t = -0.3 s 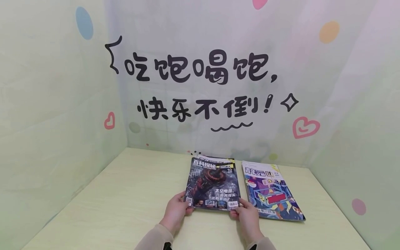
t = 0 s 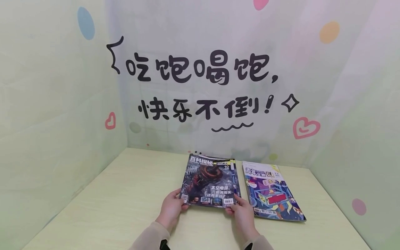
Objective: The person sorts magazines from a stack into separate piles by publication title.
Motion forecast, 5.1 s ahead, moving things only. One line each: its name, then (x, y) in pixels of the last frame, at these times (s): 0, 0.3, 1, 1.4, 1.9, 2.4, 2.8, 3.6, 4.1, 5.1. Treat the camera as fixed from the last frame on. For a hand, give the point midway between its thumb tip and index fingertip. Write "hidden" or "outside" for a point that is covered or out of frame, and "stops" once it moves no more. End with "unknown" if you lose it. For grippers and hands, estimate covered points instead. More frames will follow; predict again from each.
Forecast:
dark-covered science magazine: (208, 180) (192, 175) (165, 169) (161, 174) stops
left hand: (177, 194) (160, 189) (130, 184) (127, 187) (123, 186) (123, 183) (134, 179) (176, 185) (182, 190) (186, 192)
right hand: (226, 199) (210, 192) (180, 184) (175, 191) (171, 191) (167, 196) (180, 195) (222, 188) (229, 196) (228, 197)

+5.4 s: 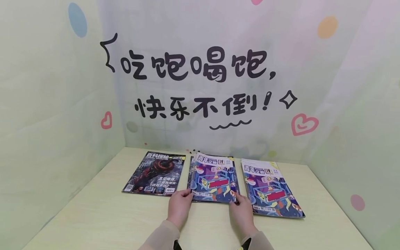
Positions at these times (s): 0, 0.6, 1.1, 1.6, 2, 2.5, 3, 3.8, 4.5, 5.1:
colorful cartoon-covered magazine: (213, 178) (212, 181) (210, 185) (209, 187) (209, 187) (209, 187) (209, 185) (223, 179) (255, 178) (269, 186)
left hand: (186, 191) (184, 197) (181, 198) (180, 198) (181, 199) (181, 199) (181, 198) (195, 193) (226, 190) (246, 197)
right hand: (228, 196) (228, 199) (228, 200) (228, 199) (226, 201) (227, 201) (227, 200) (243, 196) (274, 198) (293, 203)

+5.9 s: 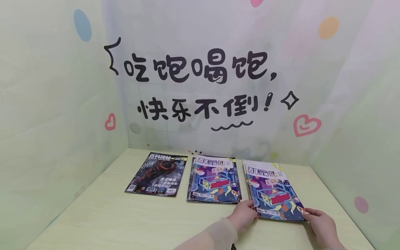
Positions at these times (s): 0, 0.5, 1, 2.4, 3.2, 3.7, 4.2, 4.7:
left hand: (249, 208) (237, 200) (210, 189) (186, 191) (186, 193) stops
right hand: (297, 209) (280, 195) (244, 188) (229, 196) (228, 197) stops

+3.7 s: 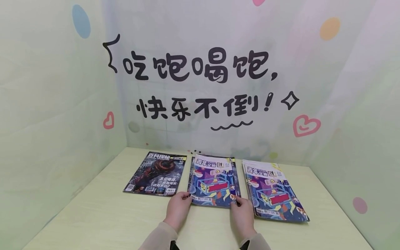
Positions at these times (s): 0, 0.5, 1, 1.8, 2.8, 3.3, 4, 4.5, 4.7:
colorful cartoon-covered magazine: (212, 183) (212, 185) (211, 185) (211, 186) (212, 181) (225, 179) (260, 174) (273, 184) (272, 191)
left hand: (185, 195) (183, 194) (183, 194) (183, 195) (183, 193) (196, 193) (229, 187) (246, 197) (248, 204)
right hand: (227, 198) (228, 198) (227, 200) (227, 199) (230, 197) (245, 197) (281, 194) (297, 204) (297, 210)

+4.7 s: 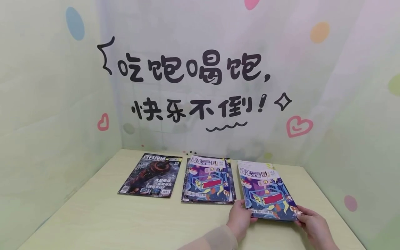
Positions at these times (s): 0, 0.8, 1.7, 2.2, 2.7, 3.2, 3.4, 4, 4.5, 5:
left hand: (242, 204) (244, 209) (206, 190) (184, 189) (179, 192) (180, 193) (180, 193) (180, 193) (180, 197) (179, 198)
right hand: (290, 209) (292, 210) (238, 190) (224, 193) (224, 196) (224, 197) (223, 197) (223, 198) (221, 199) (224, 202)

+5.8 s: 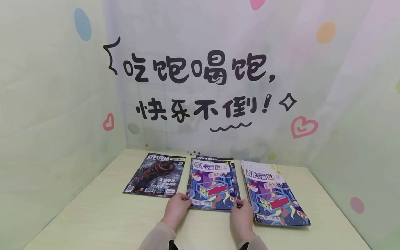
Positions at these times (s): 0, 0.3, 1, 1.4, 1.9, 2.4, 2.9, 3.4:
colorful cartoon-covered magazine: (211, 186) (211, 187) (211, 187) (211, 187) (210, 187) (211, 186) (212, 181) (224, 179)
left hand: (184, 198) (184, 198) (182, 198) (182, 197) (182, 197) (182, 197) (182, 194) (195, 193)
right hand: (229, 203) (228, 203) (228, 202) (228, 200) (229, 202) (229, 202) (230, 199) (244, 198)

